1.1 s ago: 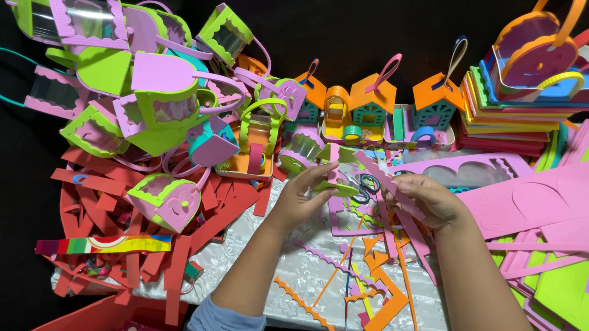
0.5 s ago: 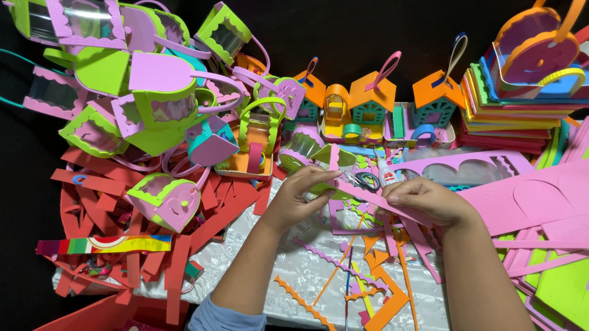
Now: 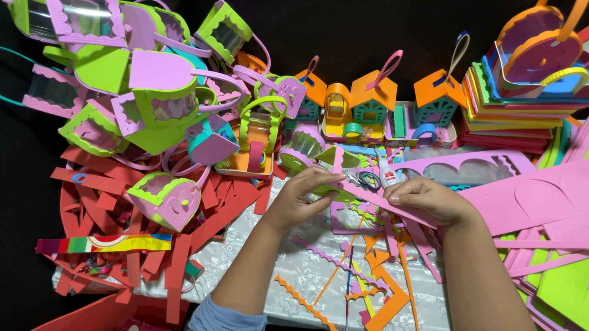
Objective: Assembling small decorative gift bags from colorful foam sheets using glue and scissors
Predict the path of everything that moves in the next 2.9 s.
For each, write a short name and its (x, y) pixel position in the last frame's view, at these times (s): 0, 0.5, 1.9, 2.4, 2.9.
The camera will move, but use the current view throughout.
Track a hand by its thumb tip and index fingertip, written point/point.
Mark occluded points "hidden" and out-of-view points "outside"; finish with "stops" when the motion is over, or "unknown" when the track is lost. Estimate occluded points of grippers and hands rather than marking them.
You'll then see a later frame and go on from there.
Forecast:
green and pink foam gift bag: (337, 176) (339, 176) (345, 195) stops
pink scalloped foam strip: (384, 204) (385, 205) (388, 213) (381, 218) (378, 217)
left hand: (335, 196)/(343, 177) (335, 196)/(344, 179) (344, 194)/(346, 183) (344, 190)/(347, 181) (346, 189)/(347, 185)
right hand: (392, 198)/(386, 211) (392, 200)/(387, 213) (386, 193)/(378, 182) (366, 197)/(357, 190) (362, 197)/(355, 192)

